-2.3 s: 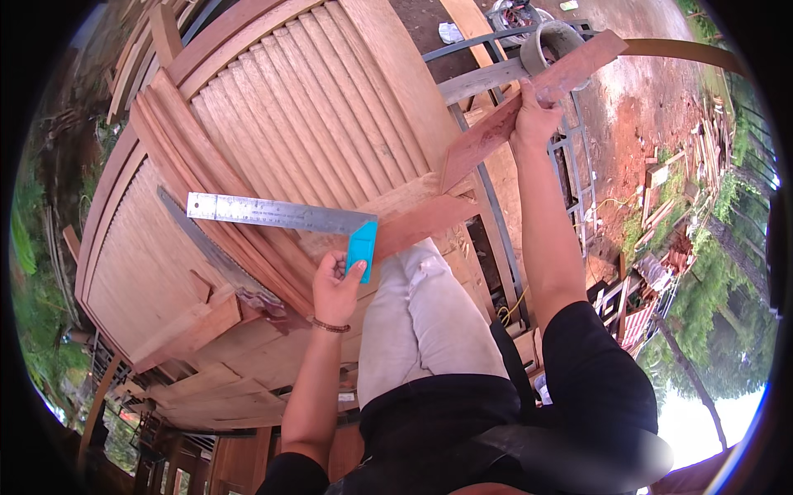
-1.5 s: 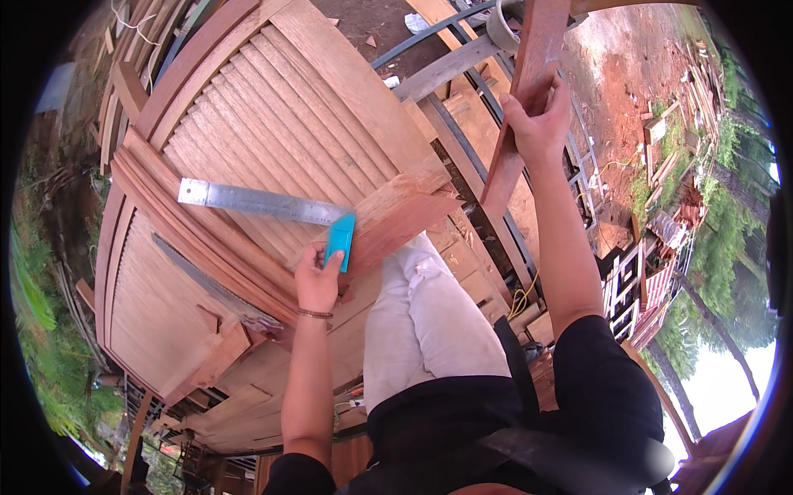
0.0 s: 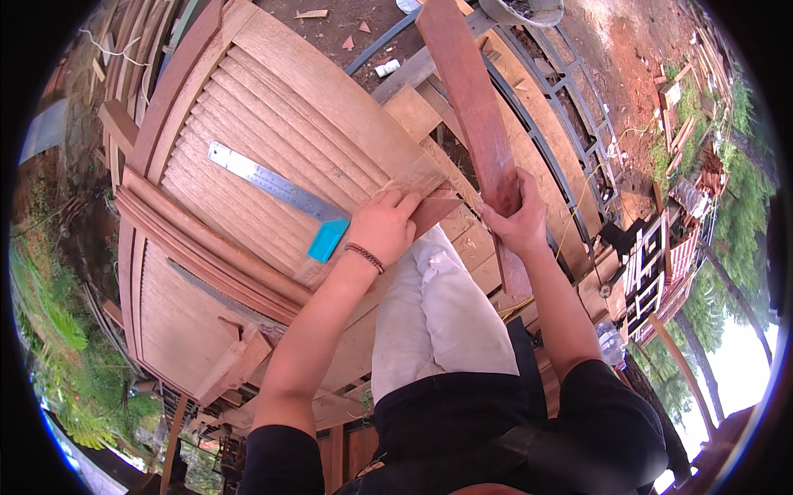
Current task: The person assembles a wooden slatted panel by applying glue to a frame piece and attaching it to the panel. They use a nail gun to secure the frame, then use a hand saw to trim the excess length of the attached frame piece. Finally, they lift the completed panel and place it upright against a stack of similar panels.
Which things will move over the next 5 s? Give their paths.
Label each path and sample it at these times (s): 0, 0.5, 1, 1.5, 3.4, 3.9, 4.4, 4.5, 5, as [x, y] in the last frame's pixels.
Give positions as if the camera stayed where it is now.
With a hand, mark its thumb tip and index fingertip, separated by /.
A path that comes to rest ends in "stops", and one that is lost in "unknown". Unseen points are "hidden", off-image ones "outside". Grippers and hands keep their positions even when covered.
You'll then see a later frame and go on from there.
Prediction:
steel try square with turquoise handle: [291, 194] [283, 186] [292, 185] [292, 184] [329, 149] [355, 138] [359, 136] stops
reddish mitred wooden frame piece: [486, 136] [344, 73] [343, 74] [336, 71] [333, 67] [339, 75] [333, 70] stops
left hand: [406, 217]/[409, 202] [324, 226]/[310, 213] [330, 234]/[313, 222] [334, 233]/[316, 220] [363, 196]/[351, 202] [390, 187]/[379, 185] [394, 183]/[384, 185] stops
right hand: [481, 208]/[512, 172] [341, 106]/[371, 61] [329, 101]/[363, 54] [340, 111]/[367, 67] [331, 80]/[363, 67] [328, 71]/[361, 66] [331, 73]/[361, 71] [331, 72]/[361, 71] [332, 80]/[364, 72]

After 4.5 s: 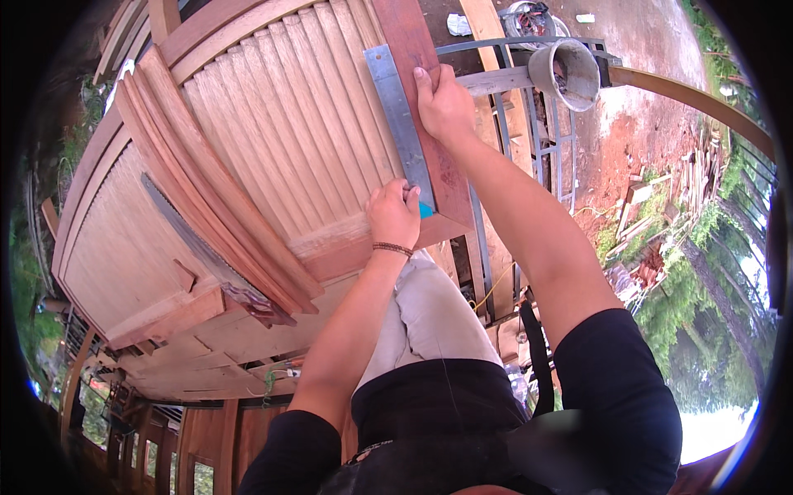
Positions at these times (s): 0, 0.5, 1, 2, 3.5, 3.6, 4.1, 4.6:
steel try square with turquoise handle: [403, 130] [403, 130] [341, 144] [332, 142] stops
reddish mitred wooden frame piece: [419, 68] [416, 66] [427, 59] [455, 193] [423, 79] [420, 82] [422, 78] [403, 43]
left hand: [416, 190]/[406, 186] [416, 190]/[407, 187] [354, 187]/[343, 188] [438, 277]/[414, 229] [263, 199]/[228, 180] [260, 202]/[226, 183] [266, 201]/[227, 183] [451, 82]/[443, 72]
right hand: [419, 70]/[437, 81] [414, 76]/[437, 83] [420, 93]/[450, 67] [464, 237]/[448, 224] [411, 119]/[449, 97] [405, 117]/[445, 101] [409, 120]/[449, 98] [412, 138]/[443, 105]

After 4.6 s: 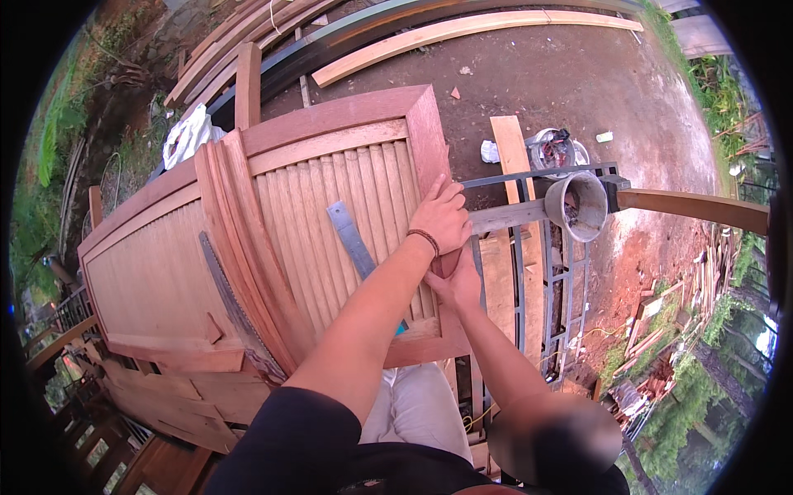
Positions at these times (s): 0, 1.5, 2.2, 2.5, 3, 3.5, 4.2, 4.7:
steel try square with turquoise handle: [358, 251] [358, 251] [358, 251] [358, 251] [373, 275] [358, 250] [391, 271] [416, 258]
reddish mitred wooden frame piece: [434, 186] [433, 178] [446, 254] [443, 244] [441, 248] [437, 233] [439, 239] [441, 239]
left hand: [468, 225]/[463, 215] [466, 238]/[463, 231] [460, 218]/[463, 203] [436, 216]/[428, 198] [391, 333]/[390, 313] [414, 265]/[397, 241] [405, 314]/[388, 297] [422, 305]/[410, 290]
right hand: [429, 269]/[460, 242] [382, 92]/[402, 103] [465, 202]/[466, 192] [435, 259]/[455, 241] [455, 271]/[462, 250] [443, 272]/[457, 249] stops

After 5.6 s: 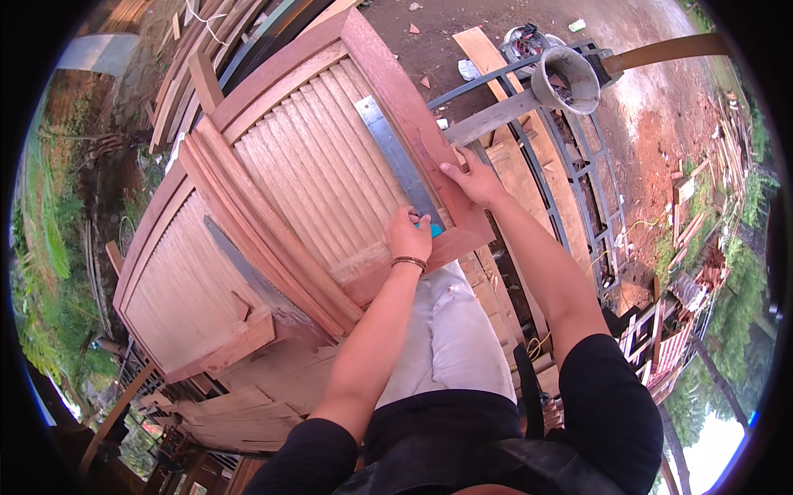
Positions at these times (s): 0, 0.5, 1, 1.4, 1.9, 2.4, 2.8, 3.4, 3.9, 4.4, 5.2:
steel try square with turquoise handle: [401, 167] [376, 174] [381, 182] stops
reddish mitred wooden frame piece: [420, 130] [430, 98] [427, 121] [427, 121] [427, 121] [427, 121] [427, 121] [427, 121] [423, 115] [403, 99] [275, 183]
glue bottle with green label and red nozzle: hidden hidden hidden [274, 309] [275, 311] [298, 360] [357, 427] [525, 383] [545, 380] [566, 340] [546, 252]
left hand: [425, 218]/[412, 211] [407, 235]/[394, 226] [434, 362]/[419, 357] [414, 378]/[408, 371] [416, 390]/[415, 383] [395, 393]/[383, 390] [387, 421]/[372, 398] [448, 363]/[450, 345] [458, 165]/[418, 172] [461, 172]/[421, 176] [287, 240]/[301, 245]
right hand: [443, 162]/[459, 147] [444, 146]/[468, 125] [426, 179]/[423, 149] [439, 364]/[435, 346] [296, 289]/[279, 269] [318, 344]/[314, 325] [353, 414]/[355, 387] [505, 371]/[507, 357] [523, 399]/[535, 387] [537, 376]/[557, 358] [540, 284]/[561, 266]

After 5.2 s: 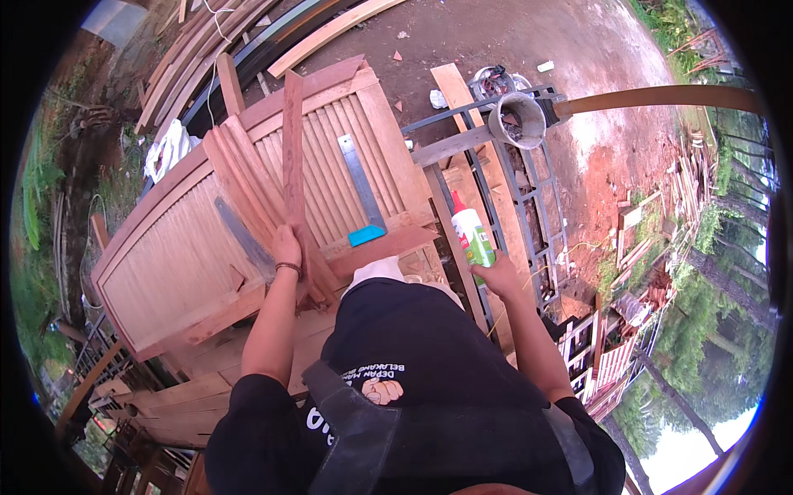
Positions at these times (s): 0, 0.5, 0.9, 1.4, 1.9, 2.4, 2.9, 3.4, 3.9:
reddish mitred wooden frame piece: [294, 179] [292, 237] [289, 248] [293, 256] [297, 256] [297, 257] [303, 262] [321, 285] [334, 303]
glue bottle with green label and red nozzle: [473, 241] [404, 104] [383, 80] [374, 73] [375, 71] [381, 75] [398, 99] [430, 157] [449, 220]
left hand: [287, 225]/[294, 230] [300, 285]/[307, 289] [310, 308]/[316, 310] [313, 313]/[317, 312] [314, 314]/[317, 314] [312, 313]/[316, 316] [315, 312]/[318, 315] [328, 325]/[331, 327] [337, 334]/[339, 336]
right hand: [470, 265]/[488, 257] [426, 130]/[444, 112] [420, 85]/[425, 74] [412, 75]/[416, 66] [414, 74]/[419, 65] [420, 79]/[425, 70] [429, 106]/[437, 93] [457, 152]/[461, 140] [473, 210]/[476, 198]

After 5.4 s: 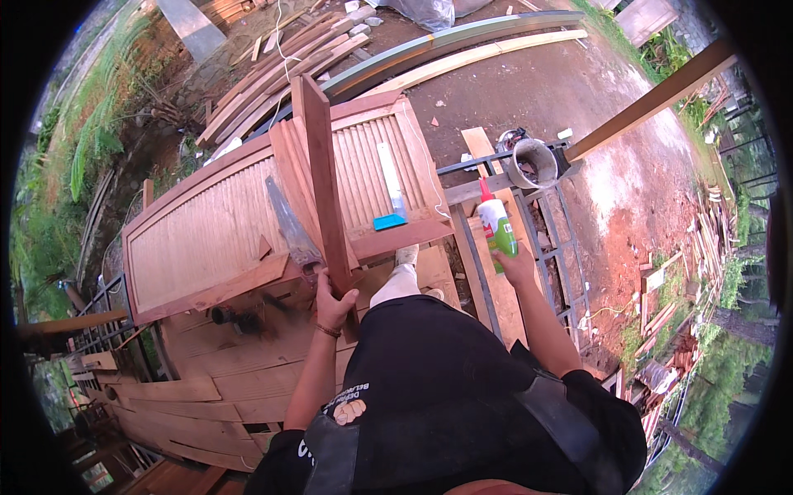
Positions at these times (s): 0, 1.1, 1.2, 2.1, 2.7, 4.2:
reddish mitred wooden frame piece: [326, 198] [500, 206] [499, 205] [503, 197] [500, 191] [423, 155]
glue bottle with green label and red nozzle: [498, 228] [684, 218] [683, 216] [682, 209] [675, 233] [526, 329]
left hand: [357, 289]/[339, 267] [449, 300]/[444, 260] [448, 302]/[444, 261] [454, 296]/[449, 257] [454, 293]/[446, 255] [424, 120]/[429, 120]
right hand: [495, 253]/[506, 247] [701, 275]/[725, 254] [701, 274]/[725, 254] [700, 267]/[723, 250] [694, 291]/[715, 277] [530, 361]/[551, 351]

